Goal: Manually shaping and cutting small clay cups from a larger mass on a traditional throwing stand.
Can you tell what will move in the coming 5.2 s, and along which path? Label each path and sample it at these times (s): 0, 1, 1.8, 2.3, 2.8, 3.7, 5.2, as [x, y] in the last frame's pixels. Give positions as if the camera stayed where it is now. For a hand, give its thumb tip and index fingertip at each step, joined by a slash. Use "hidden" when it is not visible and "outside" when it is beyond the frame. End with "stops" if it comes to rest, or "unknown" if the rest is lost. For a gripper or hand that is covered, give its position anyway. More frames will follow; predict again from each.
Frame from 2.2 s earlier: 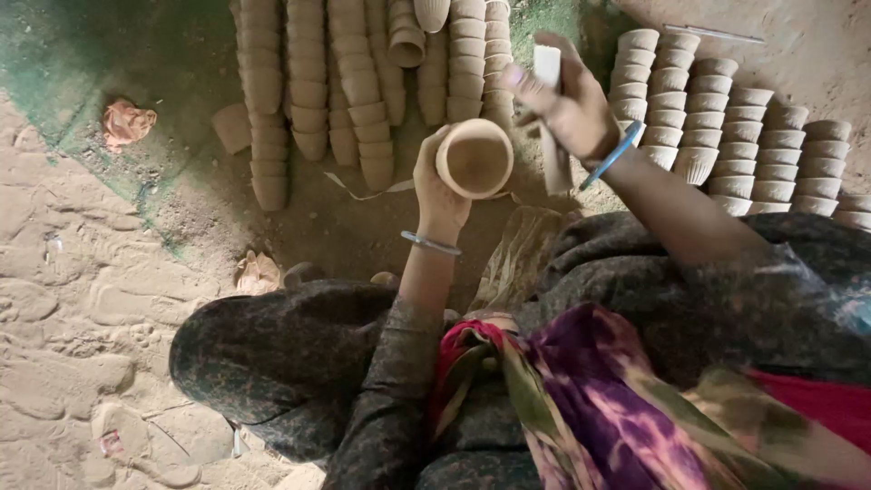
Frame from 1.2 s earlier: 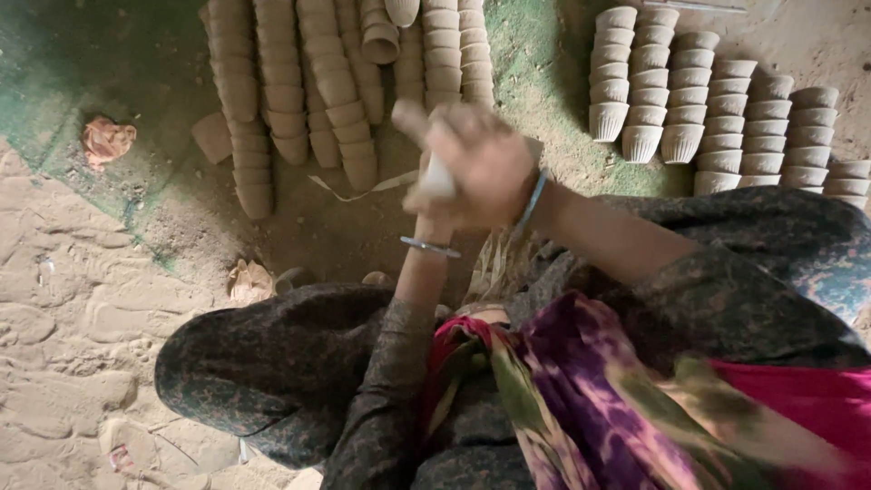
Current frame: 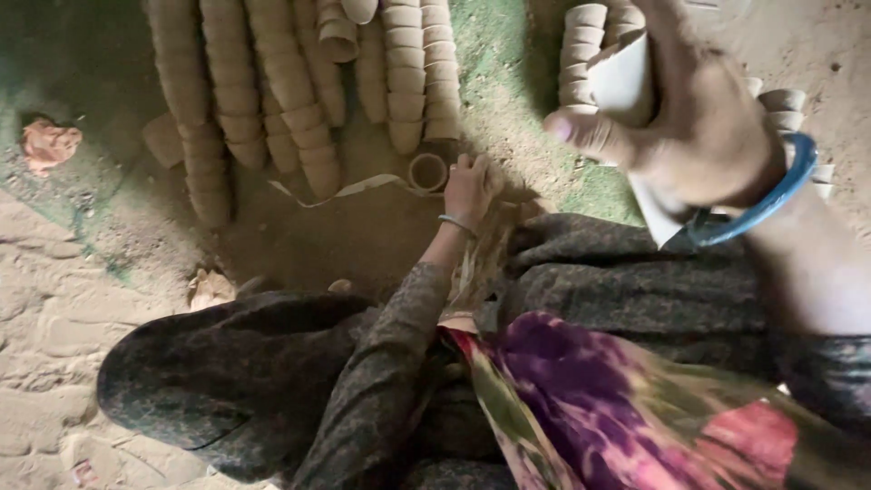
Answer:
sandpaper sheet: [629, 102] [553, 137] [437, 217] [428, 130] [438, 169] [451, 174] [481, 189]
small clay cup: [491, 177] [494, 156] stops
small clay cup: [427, 173] [413, 172] [431, 178] [446, 183] [411, 165] [397, 182] [383, 196]
left hand: [492, 176]/[489, 162] [408, 173]/[406, 175] [404, 227]/[385, 157] [426, 155]/[449, 162] [398, 146]/[423, 149] [387, 147]/[408, 143] [397, 153]/[406, 146]
right hand: [563, 127]/outside [507, 186]/[532, 33] [421, 251]/[372, 163] [395, 135]/[427, 84] [400, 194]/[412, 132] [396, 152]/[412, 138] [406, 135]/[408, 146]

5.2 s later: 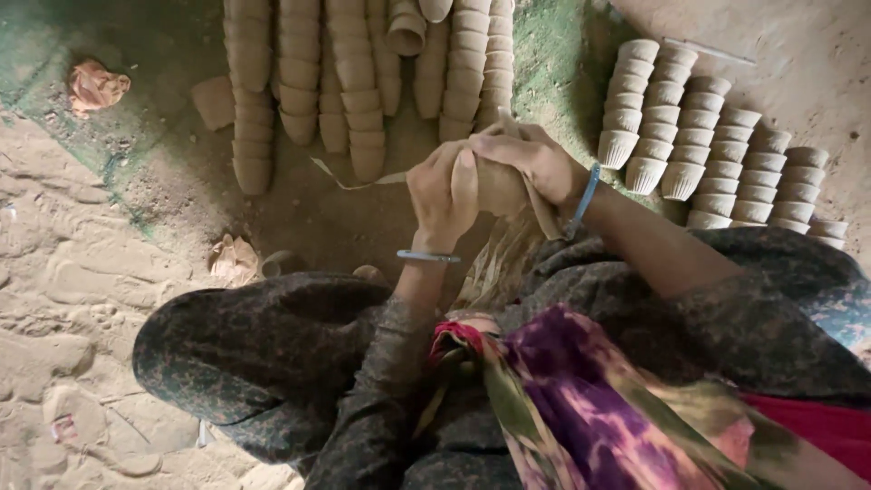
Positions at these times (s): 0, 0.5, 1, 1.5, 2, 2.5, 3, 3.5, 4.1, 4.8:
sandpaper sheet: [538, 201] [500, 152] [475, 177] [527, 185] [593, 117] [686, 176] [712, 217] [663, 224] [641, 198] [631, 226]
small clay cup: [498, 186] [480, 187] [478, 186] [475, 186] [476, 152] [540, 173] [545, 168] [551, 163] stops
stack of clay cups: [435, 8] [435, 8] [435, 8] [435, 8] [435, 8] [435, 8] [435, 8] [435, 8] outside outside
left hand: [467, 150]/[473, 145] [459, 142]/[476, 150] [478, 150]/[488, 136] [434, 142]/[479, 149] [471, 142]/[468, 124] [547, 171]/[548, 163] [550, 168]/[561, 157] outside outside outside
right hand: [481, 135]/[471, 145] [464, 168]/[483, 120] [444, 187]/[475, 100] [483, 121]/[506, 109] [546, 146]/[620, 13] [634, 201]/[704, 73] [655, 235]/[716, 111] [624, 247]/[652, 130] [631, 201]/[607, 155] [594, 260]/[603, 147]

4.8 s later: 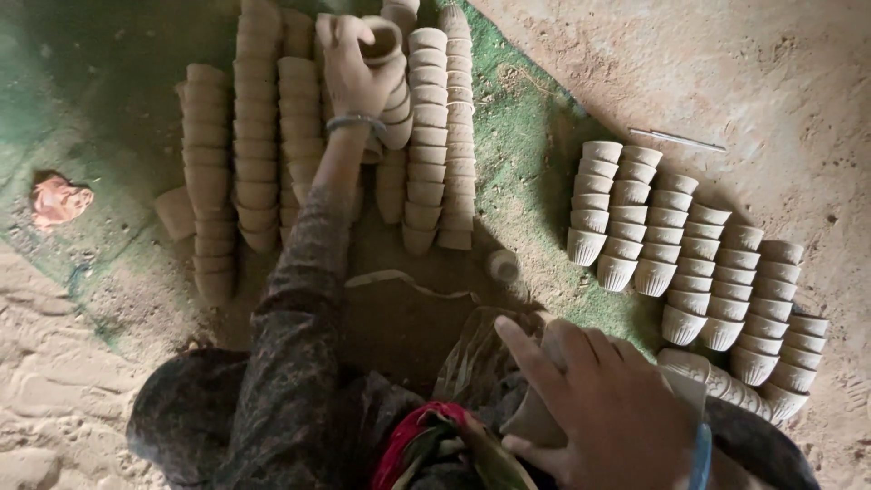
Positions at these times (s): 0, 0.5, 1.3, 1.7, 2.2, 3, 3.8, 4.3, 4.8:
sandpaper sheet: [542, 415] [532, 459] [532, 470] [536, 441] [533, 429] [532, 397] [530, 362] stops
stack of clay cups: [388, 84] [384, 135] [391, 167] [379, 205] [349, 280] [348, 295] [353, 308] stops
short stack of clay cups: hidden hidden hidden hidden hidden hidden [340, 295] [322, 306] [419, 309]
left hand: [400, 52]/[372, 33] [388, 118]/[357, 63] [357, 114]/[387, 112] [355, 172]/[365, 148] [331, 238]/[350, 228] [397, 262]/[330, 237] [387, 263]/[331, 245] [372, 262]/[315, 246] [442, 300]/[413, 267]
right hand: [506, 452]/[506, 317] outside/[501, 355] outside/[506, 362] [510, 481]/[502, 336] [501, 475]/[491, 328] [503, 451]/[496, 325] [507, 413]/[508, 286] [507, 412]/[510, 288] [504, 404]/[508, 280]

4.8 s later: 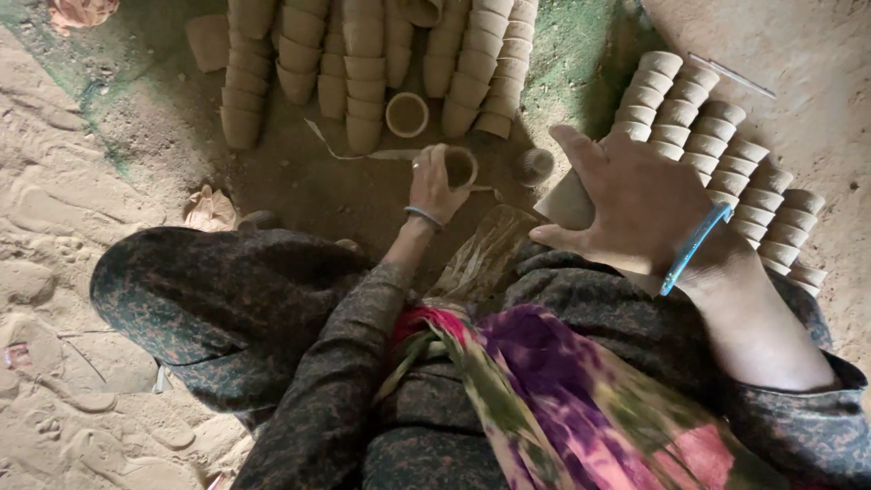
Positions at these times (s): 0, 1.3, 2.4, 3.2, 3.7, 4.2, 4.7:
sandpaper sheet: [568, 203] [479, 200] [479, 218] [494, 184] [521, 179] [520, 176] [513, 169]
short stack of clay cups: [456, 169] [420, 168] stops
left hand: [464, 190]/[445, 147] [496, 179]/[501, 162] [466, 138]/[482, 134] [489, 147]/[492, 159] [479, 140]/[485, 148] [476, 143]/[479, 158] [486, 143]/[488, 159]
right hand: [536, 242]/[565, 129] [434, 213]/[454, 136] [465, 224]/[480, 125] [472, 200]/[515, 123] [498, 152]/[489, 166] [487, 170]/[490, 158] [471, 189]/[509, 124]

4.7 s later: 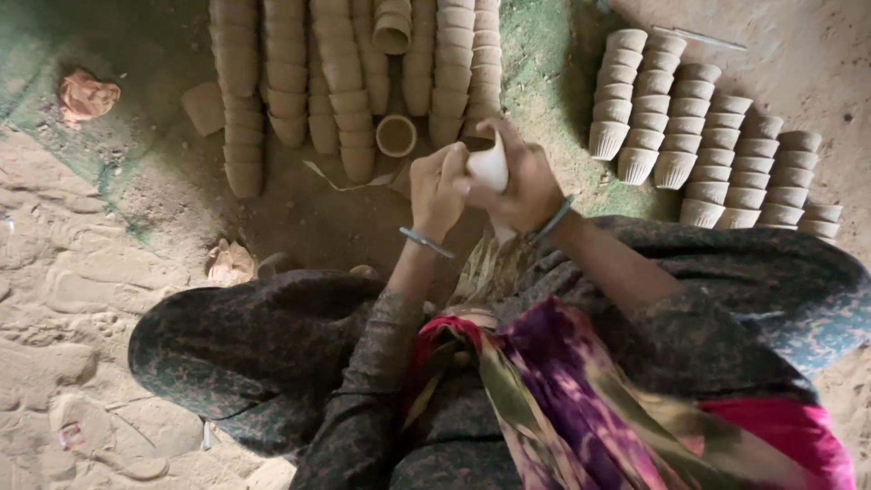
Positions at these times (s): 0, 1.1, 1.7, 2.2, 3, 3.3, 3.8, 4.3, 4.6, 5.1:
sandpaper sheet: [490, 169] [470, 180] [506, 179] [491, 158] [449, 169] [443, 188] [498, 184] [476, 210] [481, 167] [518, 196]
small clay cup: [475, 188] hidden [474, 194] [459, 171] hidden hidden [466, 192] [451, 151] [456, 157] [499, 208]
left hand: [461, 149]/[467, 164] [473, 173]/[474, 151] [445, 156]/[474, 160] [433, 142]/[460, 141] [473, 163]/[488, 170] [474, 173]/[487, 177] [435, 155]/[471, 161] [423, 141]/[426, 128] [429, 145]/[444, 153] [485, 173]/[492, 170]
right hand: [454, 196]/[478, 127] [439, 202]/[486, 120] [490, 120]/[476, 127] [468, 164]/[498, 112] [429, 167]/[468, 89] [416, 218]/[428, 141] [487, 127]/[469, 143] [515, 123]/[459, 128] [451, 171]/[506, 82] [473, 142]/[480, 166]

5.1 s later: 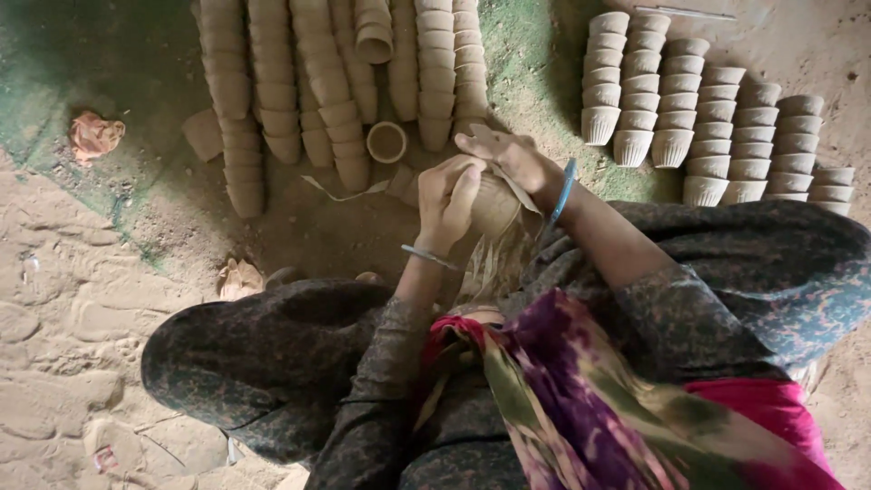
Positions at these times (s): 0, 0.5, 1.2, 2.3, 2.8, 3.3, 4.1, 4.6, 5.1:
sandpaper sheet: [514, 188] [432, 207] [546, 178] outside outside outside outside outside outside
small clay cup: [493, 203] [493, 198] [493, 192] [509, 141] [511, 144] [506, 162] [638, 197] [645, 188] [645, 193]
left hand: [475, 169]/[482, 165] [474, 144]/[489, 140] [466, 147]/[496, 166] [512, 129]/[508, 121] [516, 152]/[507, 127] [517, 187]/[489, 136] [635, 236]/[624, 172] [652, 222]/[625, 160] [651, 210]/[641, 153]
right hand: [463, 138]/[474, 161] [398, 235]/[417, 151] [503, 121]/[524, 137] [815, 147]/outside [795, 163]/outside [796, 163]/outside [823, 159]/outside [802, 152]/outside [790, 162]/outside

